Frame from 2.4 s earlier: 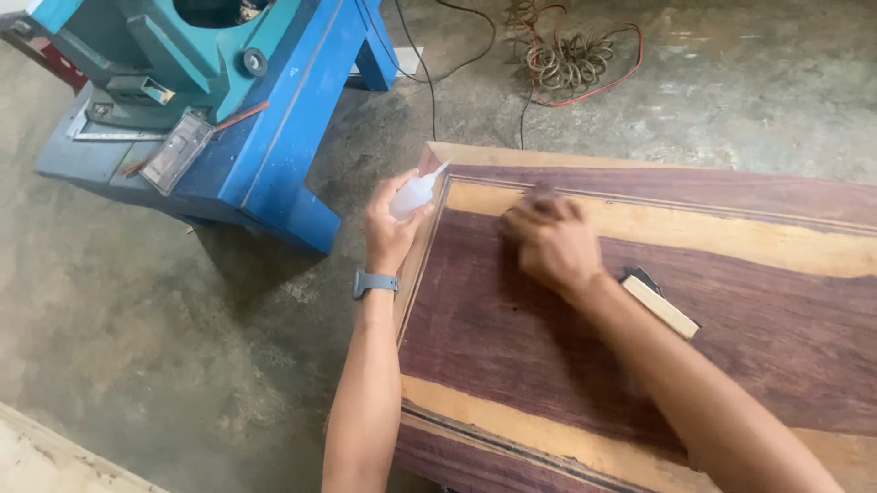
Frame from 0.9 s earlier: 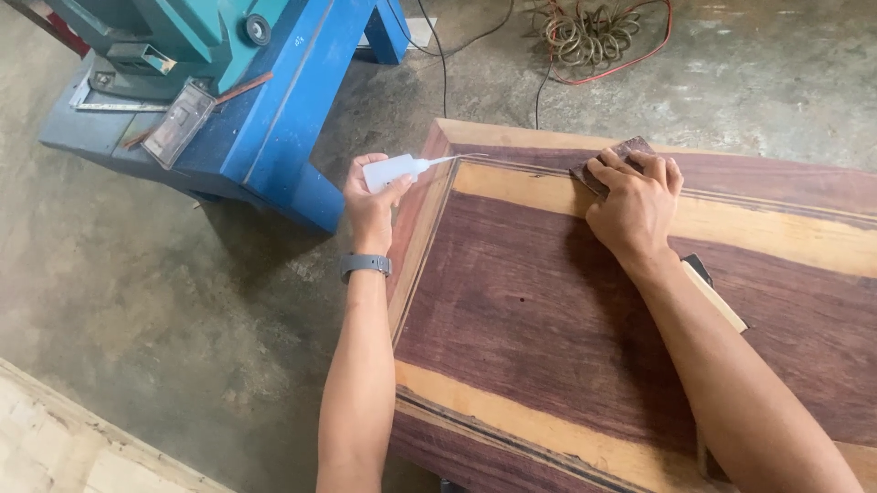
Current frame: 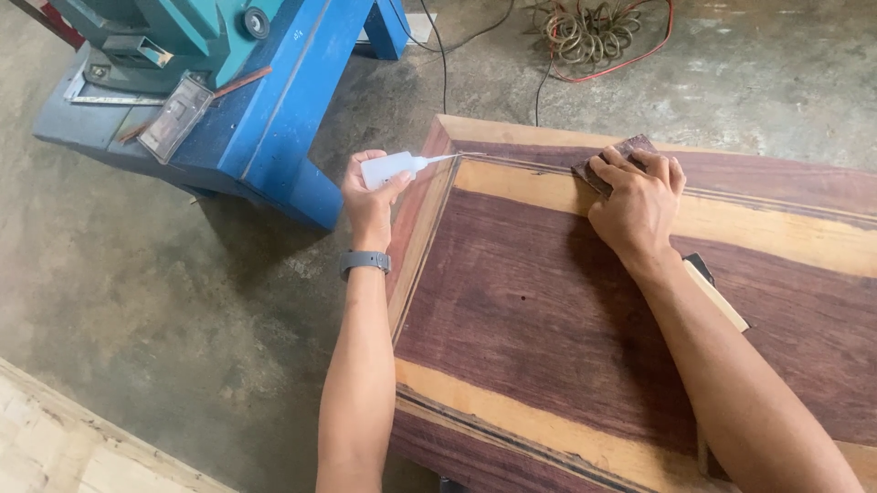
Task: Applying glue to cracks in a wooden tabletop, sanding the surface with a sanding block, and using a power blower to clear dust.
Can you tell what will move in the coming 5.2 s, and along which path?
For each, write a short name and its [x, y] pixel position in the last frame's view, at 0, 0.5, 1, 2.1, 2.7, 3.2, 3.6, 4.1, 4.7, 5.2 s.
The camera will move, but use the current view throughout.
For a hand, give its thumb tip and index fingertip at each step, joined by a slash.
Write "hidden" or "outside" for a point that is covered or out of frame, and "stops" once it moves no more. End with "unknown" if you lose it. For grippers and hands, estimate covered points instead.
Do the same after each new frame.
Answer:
small white glue bottle with long nozzle: [389, 168] [391, 169] [386, 169] [386, 162] [410, 168] stops
folded brown sandpaper: [615, 160] [616, 160] [553, 216] [500, 155] [501, 193] [508, 159] [504, 164] [499, 146] [492, 168] [498, 176]
left hand: [411, 172]/[385, 155] [411, 172]/[387, 157] [404, 170]/[382, 159] [407, 162]/[392, 149] [437, 180]/[409, 165] [442, 185]/[424, 157] [446, 197]/[423, 160] stops
right hand: [610, 200]/[593, 165] [611, 200]/[594, 165] [543, 250]/[521, 215] [484, 179]/[477, 155] [500, 217]/[478, 195] [508, 192]/[486, 162] [494, 180]/[491, 173] [499, 172]/[481, 152] [493, 185]/[479, 181] [500, 200]/[479, 181]

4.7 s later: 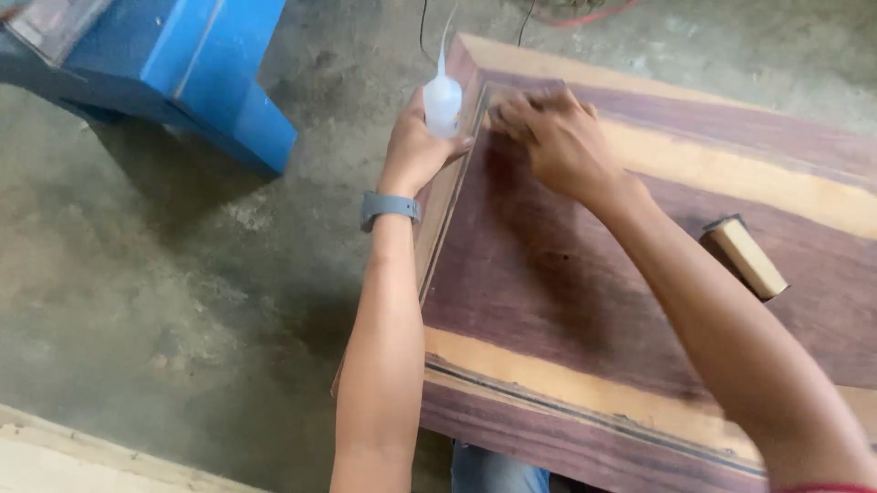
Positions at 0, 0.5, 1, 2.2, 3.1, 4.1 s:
folded brown sandpaper: [534, 105] [535, 116] [551, 116] [559, 117] [551, 121] [785, 294]
left hand: [470, 138]/[448, 91] [468, 137]/[445, 90] [474, 137]/[436, 84] [472, 136]/[426, 82] [473, 141]/[430, 98] [834, 319]/[800, 251]
right hand: [534, 127]/[516, 122] [534, 145]/[508, 121] [540, 137]/[529, 120] [536, 153]/[532, 100] [536, 160]/[523, 121] [799, 254]/[780, 269]

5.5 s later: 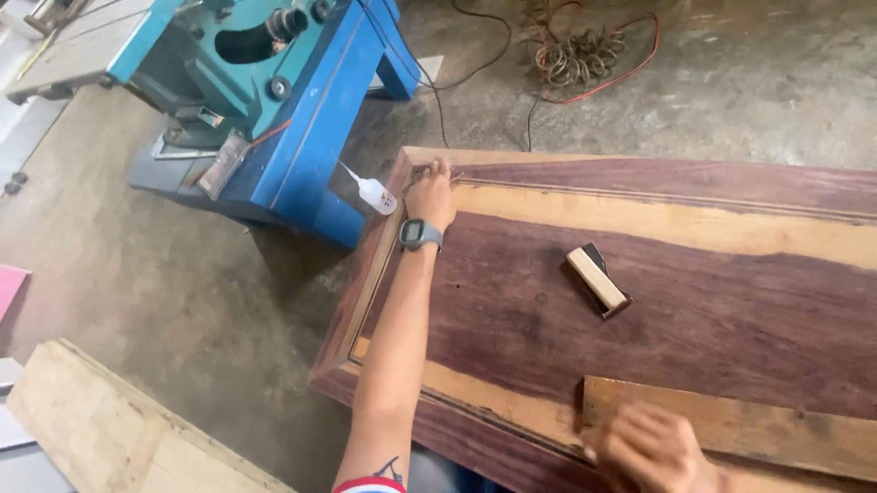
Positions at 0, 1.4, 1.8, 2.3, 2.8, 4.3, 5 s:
folded brown sandpaper: [434, 173] [444, 176] [440, 181] [442, 179] [444, 221] [492, 199] [491, 173]
left hand: [451, 191]/[441, 162] [444, 191]/[456, 161] [441, 198]/[452, 168] [443, 192]/[455, 164] [435, 230]/[458, 194] [477, 208]/[514, 175] [507, 181]/[515, 154]
right hand: [590, 452]/[606, 454] [575, 444]/[582, 440] [572, 447]/[580, 445] [570, 449]/[574, 447] [572, 448]/[579, 451] [567, 457]/[577, 460] [578, 450]/[590, 456]

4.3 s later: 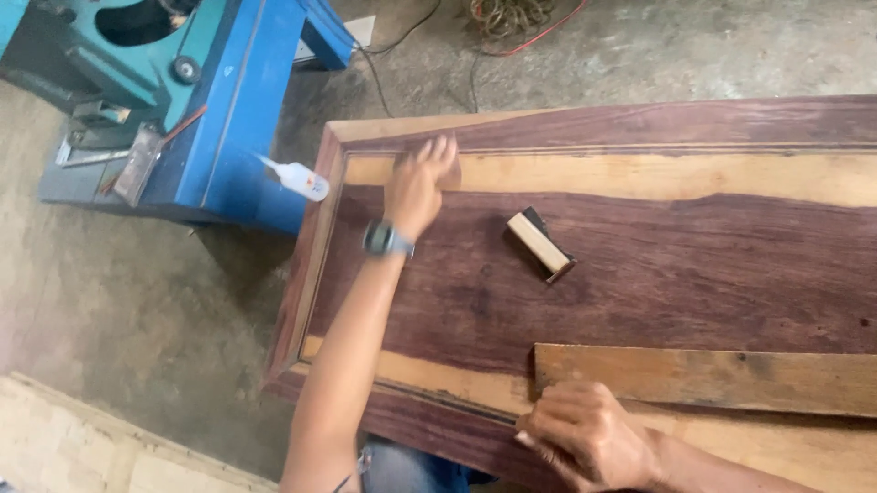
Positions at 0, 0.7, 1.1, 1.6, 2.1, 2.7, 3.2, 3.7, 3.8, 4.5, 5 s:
folded brown sandpaper: [436, 167] [432, 138] [403, 149] [425, 169] [421, 176] [376, 147] [376, 144] [373, 143] [373, 147] [379, 143] [381, 137]
left hand: [421, 179]/[456, 138] [451, 146]/[456, 114] [415, 153]/[417, 125] [421, 185]/[450, 151] [418, 183]/[437, 150] [384, 162]/[390, 132] [377, 153]/[387, 124] [383, 147]/[382, 125] [384, 159]/[384, 130] [383, 160]/[388, 124] [386, 151]/[386, 118]
right hand: [520, 437]/[532, 436] [530, 428]/[544, 430] [532, 429]/[547, 433] [531, 417]/[532, 417] [534, 413]/[538, 416] [531, 417]/[534, 418] [530, 422]/[534, 422] [529, 419]/[532, 419] [530, 420]/[540, 425] [523, 427]/[532, 429] [526, 425]/[544, 432]

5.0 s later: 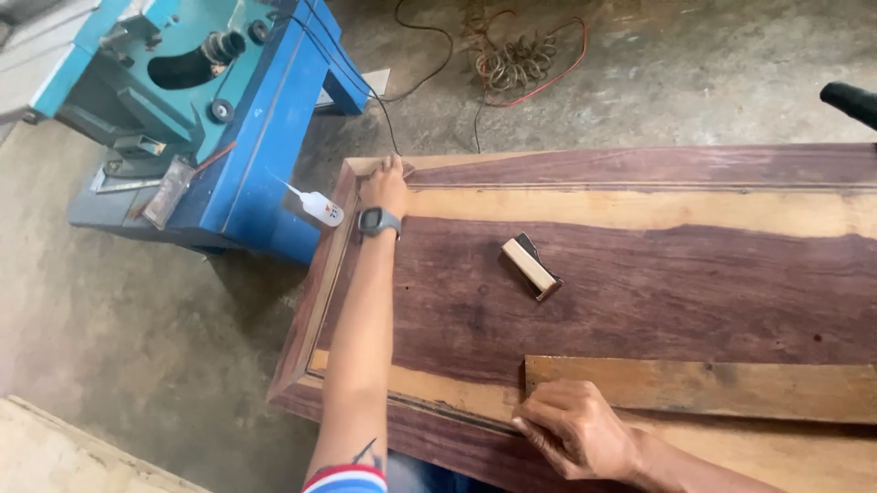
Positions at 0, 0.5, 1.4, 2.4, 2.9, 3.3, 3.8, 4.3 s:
folded brown sandpaper: [391, 171] [391, 173] [392, 171] [491, 255] [448, 226] [424, 188] [401, 192] [389, 164]
left hand: [395, 183]/[395, 155] [398, 181]/[396, 157] [399, 184]/[392, 159] [425, 270]/[430, 267] [332, 231]/[337, 224] [353, 218]/[315, 194] [359, 213]/[337, 206] [350, 214]/[330, 204]
right hand: [516, 420]/[534, 429] [519, 421]/[530, 427] [519, 422]/[533, 430] [472, 238]/[485, 233] [428, 254]/[421, 232] [405, 215]/[400, 198] [392, 212]/[381, 198] [376, 196]/[371, 183]

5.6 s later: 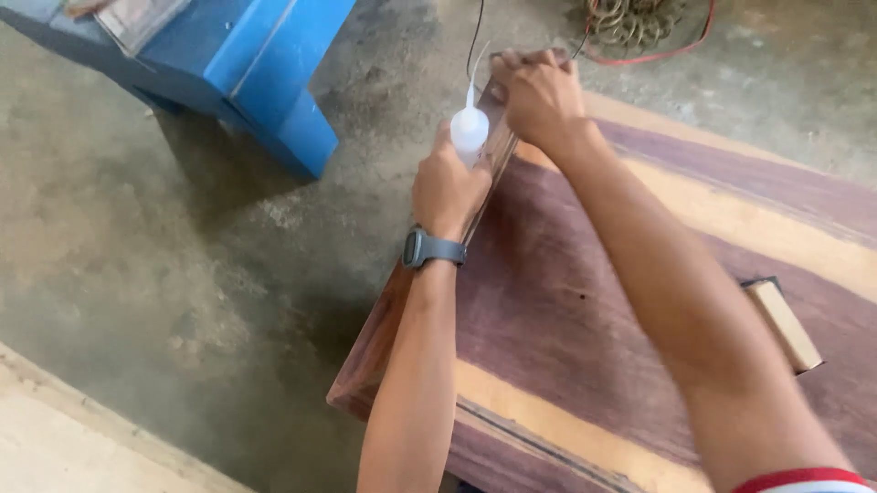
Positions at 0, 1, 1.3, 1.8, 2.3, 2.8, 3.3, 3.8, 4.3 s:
folded brown sandpaper: [532, 64] [532, 91] [535, 87] [550, 107] [545, 141] [540, 171] [542, 176] [549, 147] [547, 142]
left hand: [483, 158]/[453, 121] [476, 160]/[454, 127] [480, 160]/[452, 125] [482, 160]/[447, 125] [482, 155]/[450, 121] [480, 160]/[449, 127] [481, 157]/[447, 130] [481, 158]/[446, 129] [481, 158]/[450, 139]
right hand: [502, 93]/[501, 79] [504, 119]/[497, 87] [508, 118]/[503, 82] [525, 146]/[514, 107] [516, 181]/[507, 146] [509, 209]/[501, 171] [512, 204]/[505, 166] [518, 184]/[508, 136] [514, 186]/[511, 141]

